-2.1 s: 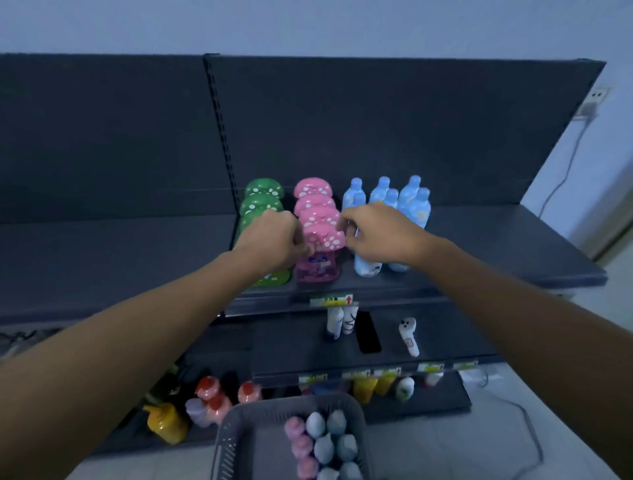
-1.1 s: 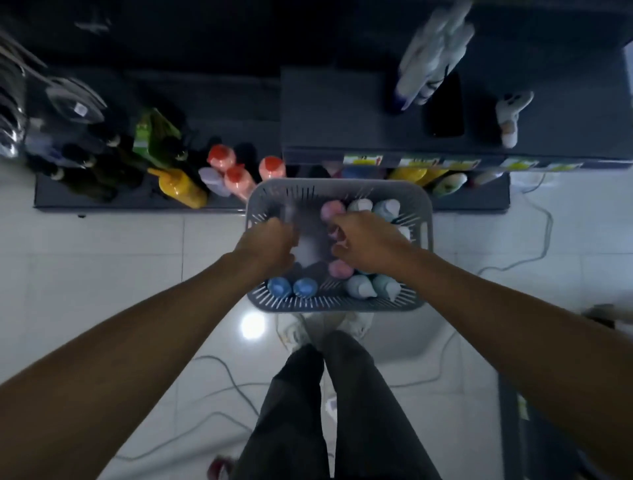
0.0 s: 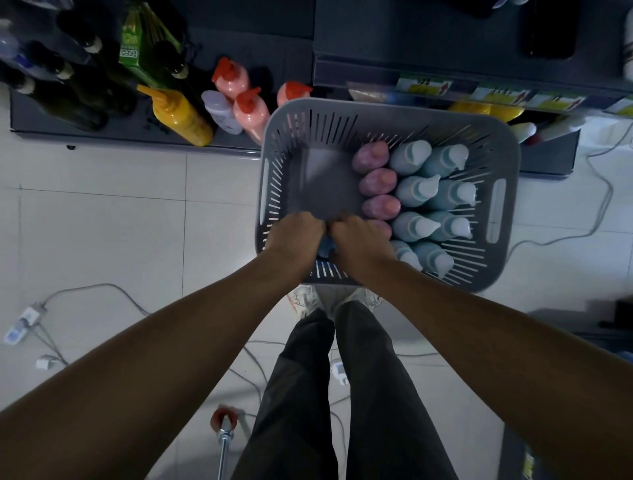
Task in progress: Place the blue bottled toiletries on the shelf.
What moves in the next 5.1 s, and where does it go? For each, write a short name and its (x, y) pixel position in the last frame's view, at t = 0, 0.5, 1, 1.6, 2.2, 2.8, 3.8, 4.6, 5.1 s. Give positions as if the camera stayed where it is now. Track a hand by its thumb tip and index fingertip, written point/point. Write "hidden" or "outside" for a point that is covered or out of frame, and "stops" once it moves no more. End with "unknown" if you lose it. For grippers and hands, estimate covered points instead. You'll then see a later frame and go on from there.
light blue bottle: (325, 246) (347, 225) (457, 114) hidden hidden hidden hidden hidden hidden
left hand: (309, 243)/(311, 238) (307, 215)/(312, 202) (376, 82)/(381, 36) unknown
right hand: (335, 242)/(329, 231) (357, 224)/(359, 208) (497, 93)/(489, 75) unknown

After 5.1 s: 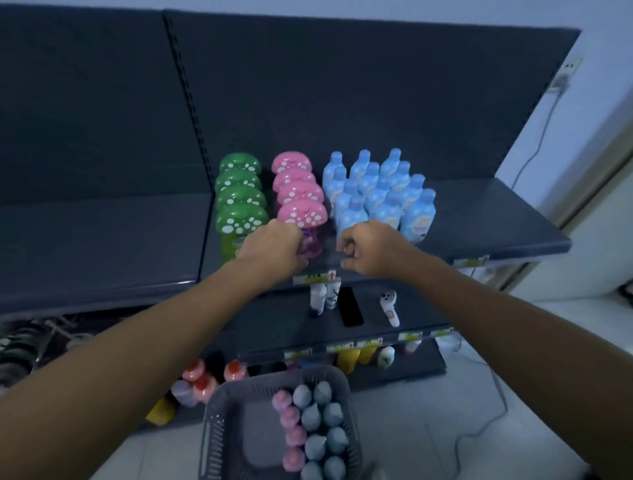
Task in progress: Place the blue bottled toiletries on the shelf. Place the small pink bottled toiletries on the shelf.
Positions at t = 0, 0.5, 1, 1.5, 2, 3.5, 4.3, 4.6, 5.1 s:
small pink bottle: (282, 401) (282, 401) (282, 401) (285, 400) (279, 400) (354, 273) (463, 212) (458, 196) (444, 181)
small pink bottle: (289, 417) (289, 417) (289, 417) (284, 419) (282, 416) (407, 276) (477, 187) (467, 177) (451, 165)
left hand: (306, 261)/(294, 252) (260, 355)/(261, 350) (270, 396)/(273, 391) (278, 397)/(281, 393) (275, 397)/(276, 399) (359, 247)/(352, 245) (473, 186)/(464, 183) (468, 174)/(459, 170) (448, 163)/(446, 157)
right hand: (344, 263)/(341, 252) (300, 345)/(298, 331) (287, 411)/(287, 404) (288, 426)/(287, 418) (293, 422)/(292, 413) (417, 256)/(418, 246) (479, 173)/(482, 165) (467, 163)/(469, 157) (447, 154)/(450, 148)

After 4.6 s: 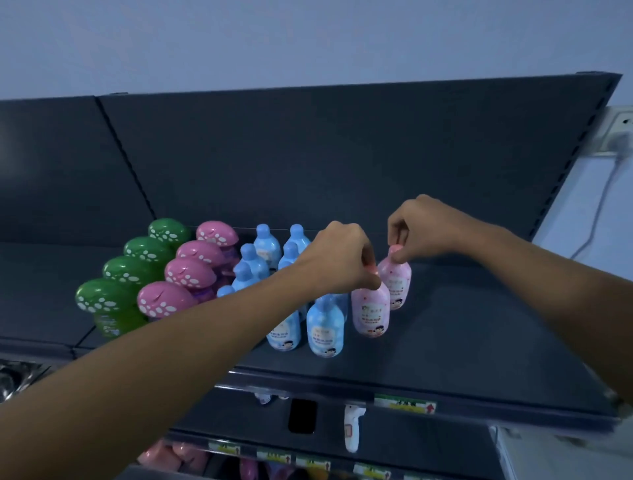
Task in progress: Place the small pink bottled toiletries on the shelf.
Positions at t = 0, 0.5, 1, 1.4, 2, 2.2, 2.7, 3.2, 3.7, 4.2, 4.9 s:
small pink bottle: (371, 306) (376, 277) (376, 280) (375, 281) (374, 280) (369, 273) stops
small pink bottle: (395, 279) (394, 255) (386, 252) (381, 251) (381, 248) (378, 245) (370, 248) stops
left hand: (379, 279)/(372, 270) (377, 254)/(379, 245) (375, 255)/(377, 251) (375, 254)/(374, 251) (378, 252)/(371, 251) (369, 241)/(365, 241) (264, 233)/(271, 230) (138, 350)/(151, 331) (107, 469)/(121, 460) outside outside
right hand: (395, 260)/(398, 251) (392, 240)/(394, 232) (381, 242)/(383, 232) (377, 241)/(377, 233) (376, 244)/(377, 234) (372, 240)/(373, 230) (312, 232)/(308, 229) (176, 360)/(184, 346) (149, 472)/(162, 450) outside outside

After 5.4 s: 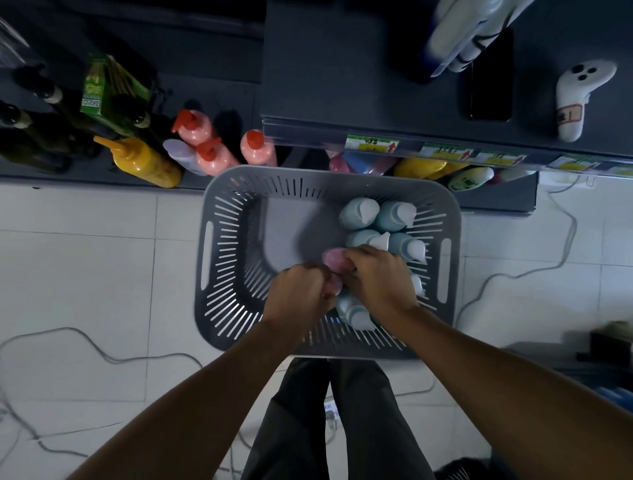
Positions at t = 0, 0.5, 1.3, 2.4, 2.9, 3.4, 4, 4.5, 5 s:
small pink bottle: (336, 260) (356, 255) outside hidden hidden hidden hidden hidden hidden
small pink bottle: (332, 284) (328, 271) outside hidden hidden hidden hidden hidden hidden
left hand: (335, 289)/(331, 279) (331, 272)/(314, 257) unknown
right hand: (344, 270)/(347, 265) (370, 261)/(378, 258) unknown

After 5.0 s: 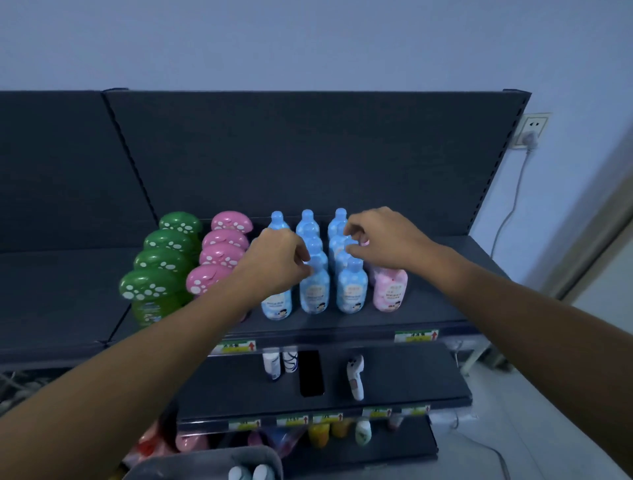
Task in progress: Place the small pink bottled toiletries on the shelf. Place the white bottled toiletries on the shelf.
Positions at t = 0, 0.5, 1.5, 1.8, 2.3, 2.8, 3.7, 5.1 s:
whitish teal pump bottle: (238, 474) (238, 474) (240, 479) outside outside (233, 466) (221, 397) (379, 314)
whitish teal pump bottle: (263, 473) (263, 473) outside outside (252, 479) (246, 466) (265, 400) (426, 301)
left hand: (309, 267)/(307, 261) (209, 364)/(212, 363) (230, 477)/(230, 466) (232, 476)/(233, 471) (221, 479)/(221, 477) (214, 454)/(214, 448) (226, 374)/(215, 352) (409, 265)/(379, 265)
right hand: (350, 246)/(348, 237) (258, 362)/(257, 351) outside/(258, 471) (257, 478)/(259, 469) (254, 478)/(254, 470) (245, 456)/(251, 448) (257, 373)/(276, 361) (430, 259)/(439, 259)

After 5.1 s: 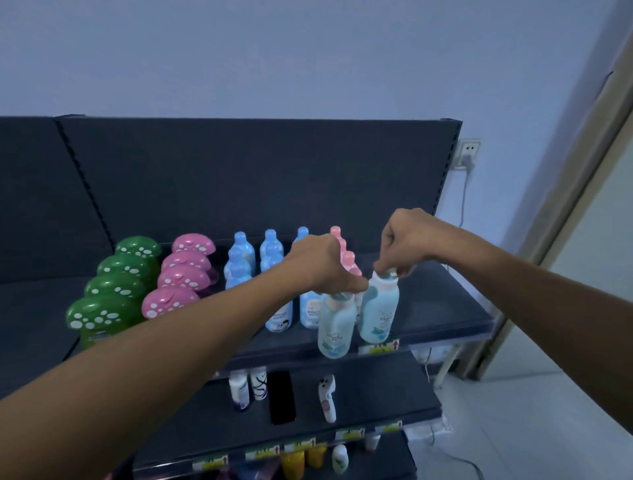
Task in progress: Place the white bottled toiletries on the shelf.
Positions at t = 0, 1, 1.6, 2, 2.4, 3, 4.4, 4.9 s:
whitish teal pump bottle: (336, 323) (387, 262) (376, 254) (375, 253) (376, 252) (371, 249) (371, 249) hidden
whitish teal pump bottle: (379, 307) (393, 246) (375, 238) (368, 231) (367, 230) (364, 228) (364, 228) hidden
left hand: (360, 274)/(332, 275) (395, 232)/(381, 238) (380, 228)/(366, 226) (379, 229)/(366, 225) (380, 230)/(368, 225) (380, 222)/(365, 227) (158, 438)/(162, 440) outside
right hand: (379, 267)/(387, 267) (393, 216)/(393, 218) (368, 215)/(375, 214) (365, 218)/(368, 217) (367, 218)/(368, 218) (360, 214)/(364, 208) (201, 456)/(205, 440) outside

